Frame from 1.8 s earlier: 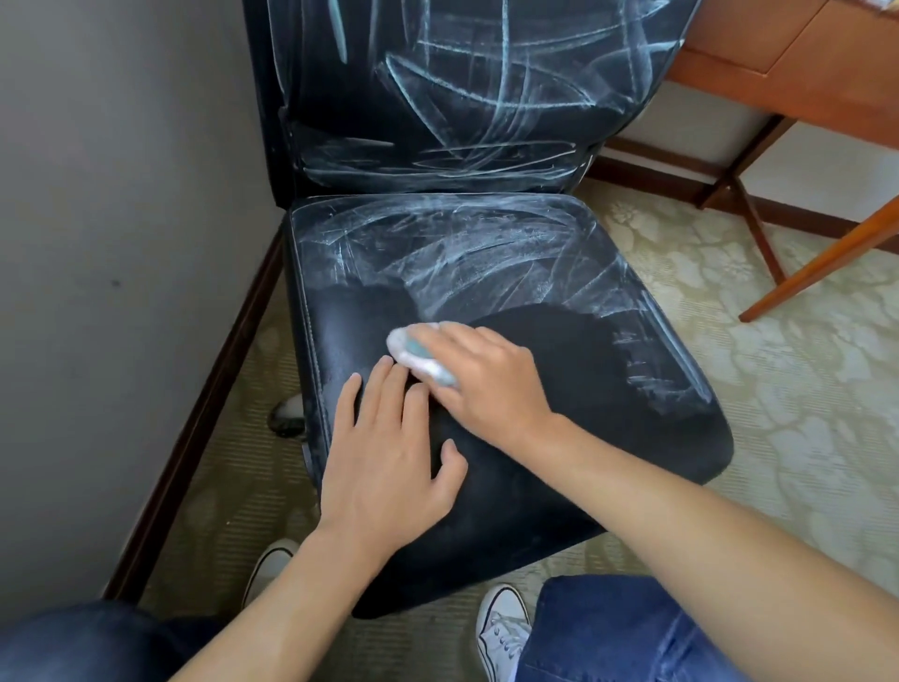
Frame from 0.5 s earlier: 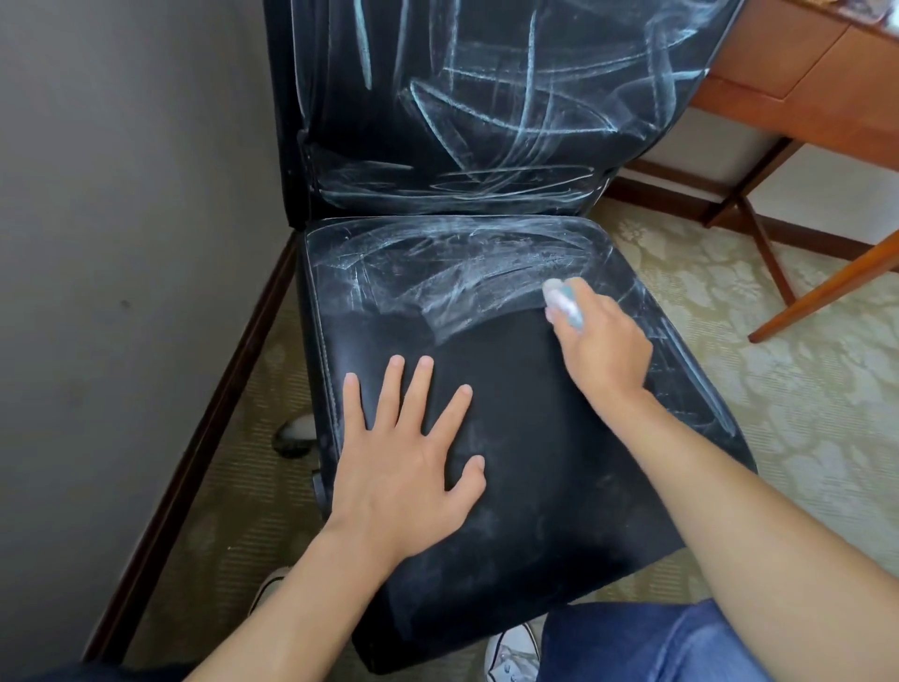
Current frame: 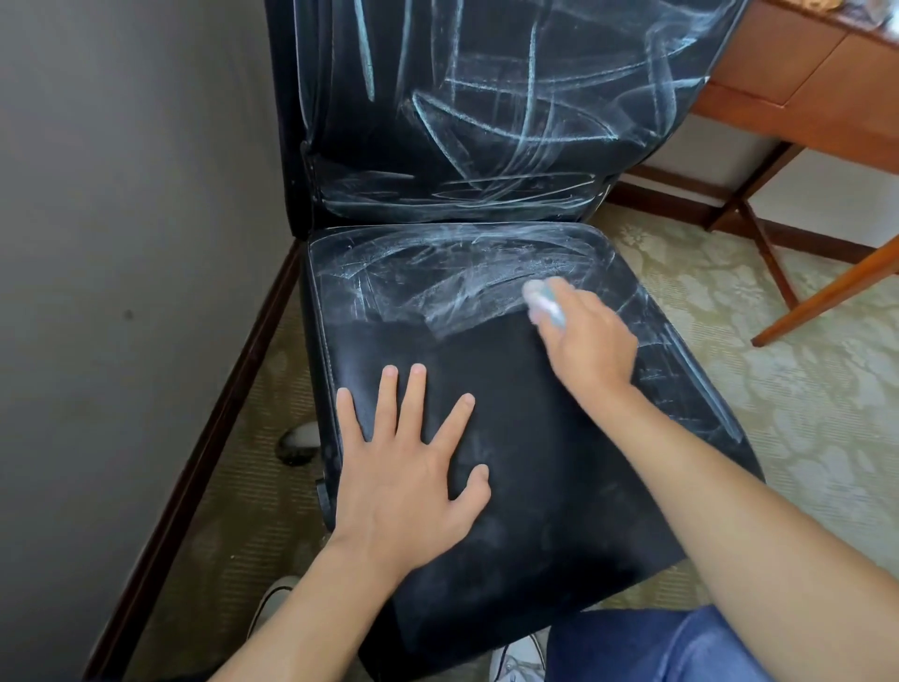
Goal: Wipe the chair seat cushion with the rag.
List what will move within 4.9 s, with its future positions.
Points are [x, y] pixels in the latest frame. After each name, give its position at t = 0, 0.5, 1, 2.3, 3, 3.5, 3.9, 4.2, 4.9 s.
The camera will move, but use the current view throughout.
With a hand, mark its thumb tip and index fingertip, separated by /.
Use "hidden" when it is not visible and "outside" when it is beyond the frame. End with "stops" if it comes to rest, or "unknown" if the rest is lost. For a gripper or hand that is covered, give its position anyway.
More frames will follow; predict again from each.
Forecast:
pastel blue, white and pink rag: [542, 301] [464, 315] [416, 330] [505, 473] [483, 471] [479, 410] [405, 460] [352, 557] [312, 548]
left hand: [477, 469]/[460, 401] [475, 465]/[458, 398] [474, 467]/[459, 398] outside/[449, 599] outside outside/[431, 678] outside/[416, 632] outside/[397, 624] outside/[317, 628]
right hand: [544, 309]/[547, 296] [464, 320]/[469, 294] [411, 336]/[408, 307] [512, 505]/[523, 453] [482, 484]/[488, 433] [478, 423]/[487, 388] [410, 472]/[406, 442] [354, 580]/[341, 528] [301, 571]/[307, 508]

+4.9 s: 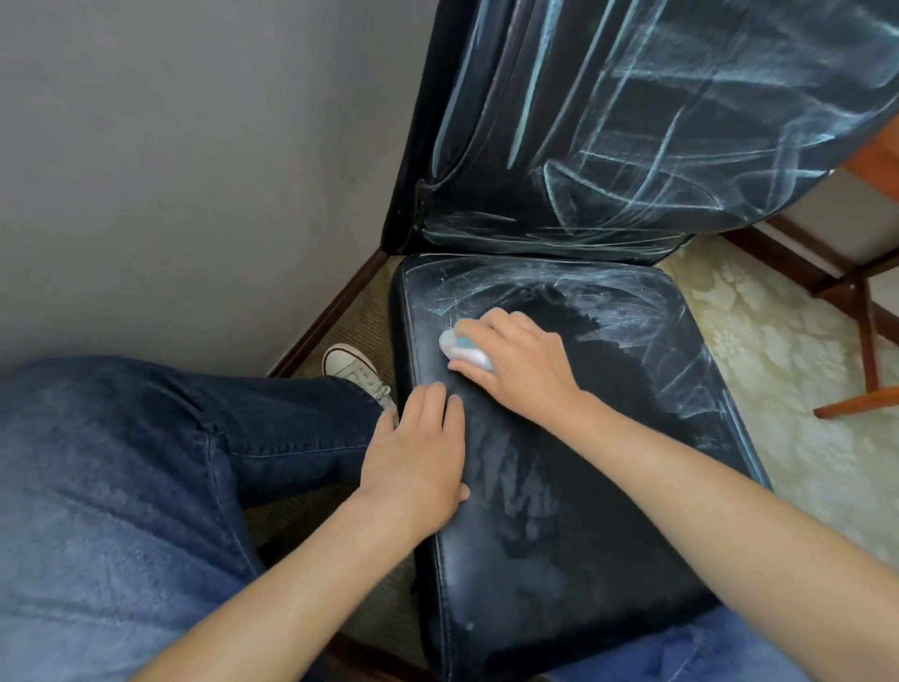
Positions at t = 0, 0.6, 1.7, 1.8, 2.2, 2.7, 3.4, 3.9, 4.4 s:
pastel blue, white and pink rag: [462, 349] [453, 280] [403, 306] [402, 256] [410, 264] [534, 294] [634, 416] [755, 484] [747, 514]
left hand: [473, 479]/[458, 388] [437, 430]/[445, 422] [475, 467]/[473, 467] [469, 488]/[467, 486] [465, 487]/[470, 475] [495, 468]/[486, 423] [581, 456]/[560, 411] [639, 466]/[637, 431] [673, 478]/[675, 432]
right hand: [455, 356]/[465, 326] [446, 287]/[451, 265] [399, 312]/[404, 287] [395, 261]/[409, 244] [405, 268]/[425, 257] [529, 293]/[543, 288] [628, 420]/[634, 402] [756, 481]/[771, 474] [753, 514]/[764, 507]

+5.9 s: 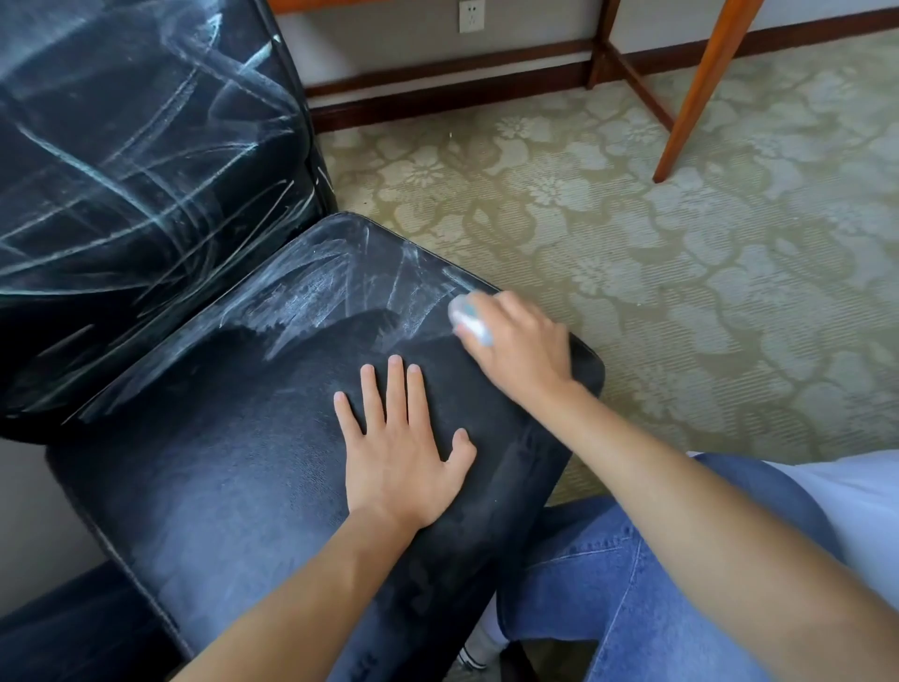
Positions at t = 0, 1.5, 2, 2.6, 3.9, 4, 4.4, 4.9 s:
pastel blue, white and pink rag: [469, 318] [454, 274] [443, 264] [447, 257] [434, 318] [486, 269] [410, 314] [407, 303]
left hand: [459, 427]/[409, 367] [447, 444]/[405, 381] [446, 444]/[403, 384] [429, 449]/[391, 390] [356, 501]/[360, 422] [357, 499]/[362, 421] [360, 492]/[360, 418] [363, 431]/[339, 375]
right hand: [463, 324]/[475, 307] [449, 280]/[457, 260] [434, 271]/[439, 254] [440, 262]/[451, 248] [431, 325]/[430, 306] [477, 270]/[487, 256] [406, 317]/[404, 300] [399, 309]/[402, 287]

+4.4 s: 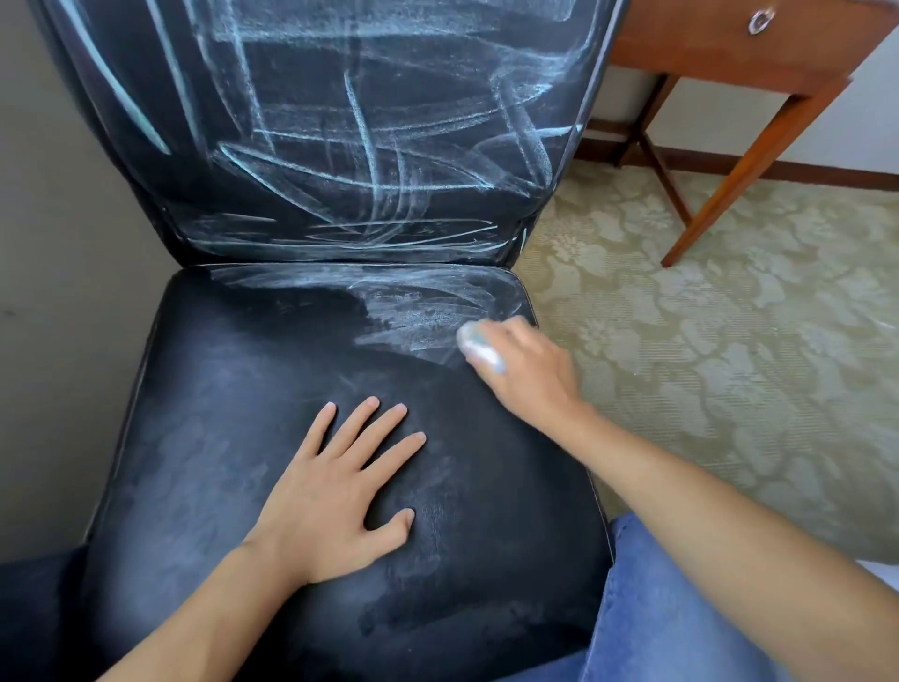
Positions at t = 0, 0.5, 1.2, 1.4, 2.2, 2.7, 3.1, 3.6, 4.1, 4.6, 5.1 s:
pastel blue, white and pink rag: [479, 346] [475, 335] [489, 292] [376, 367] [444, 305] [486, 293] [299, 303] [192, 323] [153, 285] [284, 269] [174, 263]
left hand: [406, 513]/[415, 437] [417, 451]/[396, 389] [410, 449]/[384, 393] [365, 431]/[358, 409] [346, 418]/[346, 395] [346, 415]/[336, 390] [321, 415]/[326, 407] [218, 395]/[205, 354] [233, 479]/[222, 353] [238, 473]/[225, 349] [229, 462]/[224, 349]
right hand: [475, 348]/[474, 330] [468, 338]/[472, 318] [481, 295]/[493, 284] [367, 376]/[367, 351] [437, 310]/[460, 303] [479, 298]/[499, 293] [291, 309]/[299, 300] [186, 342]/[195, 326] [152, 296]/[165, 275] [292, 289]/[290, 261] [202, 280]/[179, 258]

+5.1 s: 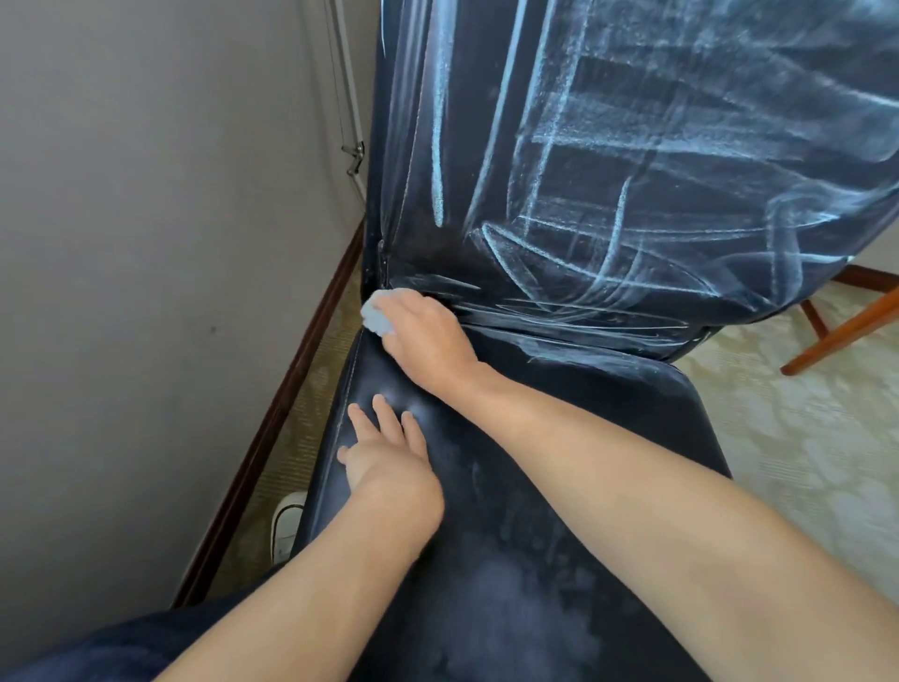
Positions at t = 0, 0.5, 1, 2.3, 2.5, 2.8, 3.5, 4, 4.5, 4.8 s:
pastel blue, white and pink rag: [377, 314] [480, 325] [509, 339] [625, 378] [682, 369] [633, 348] [645, 356] [724, 496] [699, 386] [764, 510]
left hand: [401, 531]/[406, 406] [409, 542]/[413, 405] [409, 545]/[412, 402] [596, 427]/[565, 376] [608, 433]/[570, 374] [610, 432]/[569, 374] [607, 433]/[572, 374] [606, 446]/[592, 401] [685, 461]/[665, 403] [690, 467]/[669, 408]
right hand: [398, 334]/[381, 309] [514, 365]/[506, 343] [500, 344]/[509, 345] [650, 411]/[643, 382] [682, 386]/[687, 382] [632, 363]/[630, 359] [670, 374]/[665, 362] [744, 533]/[750, 498] [711, 411]/[696, 394] [767, 540]/[765, 511]

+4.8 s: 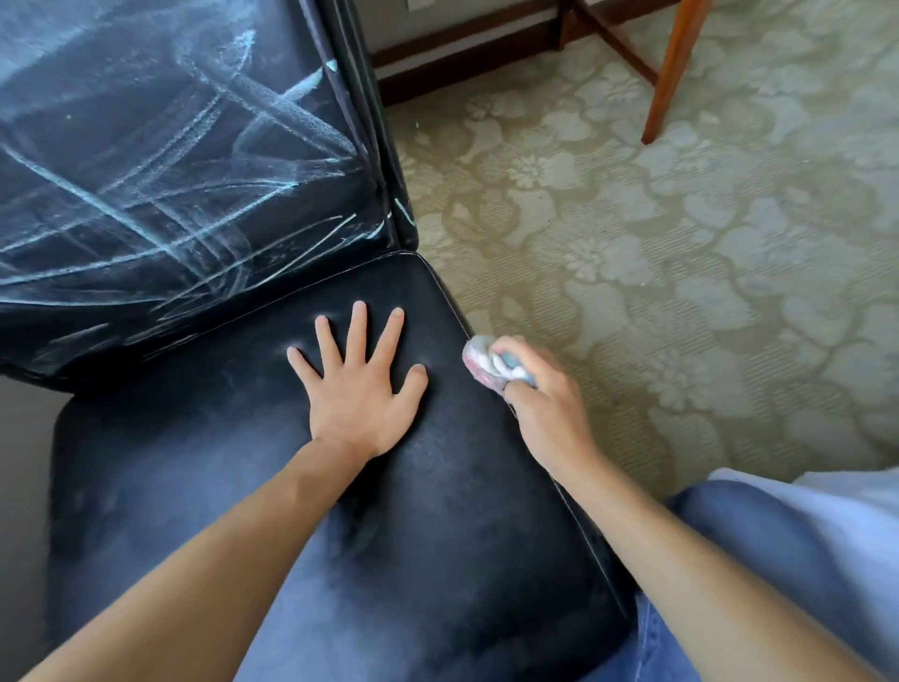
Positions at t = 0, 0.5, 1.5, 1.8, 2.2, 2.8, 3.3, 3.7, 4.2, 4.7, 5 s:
pastel blue, white and pink rag: [493, 364] [523, 403] [548, 519] [552, 517] outside [337, 622] [230, 457] [281, 458] [204, 316] [80, 375] [155, 343]
left hand: [418, 363]/[394, 309] [493, 402]/[461, 343] [470, 404]/[441, 348] [396, 594]/[379, 502] [385, 556]/[365, 485] outside/[195, 588] [123, 643]/[54, 597] [176, 483]/[82, 504] [201, 433]/[137, 404] [207, 438]/[153, 402] [202, 431]/[140, 396]
right hand: [508, 391]/[491, 366] [522, 393]/[514, 396] [553, 515]/[555, 502] [563, 523]/[566, 502] outside [309, 644]/[326, 561] [216, 481]/[227, 424] [273, 471]/[278, 406] [193, 330]/[231, 313] [93, 392]/[106, 375] [157, 355]/[174, 328]

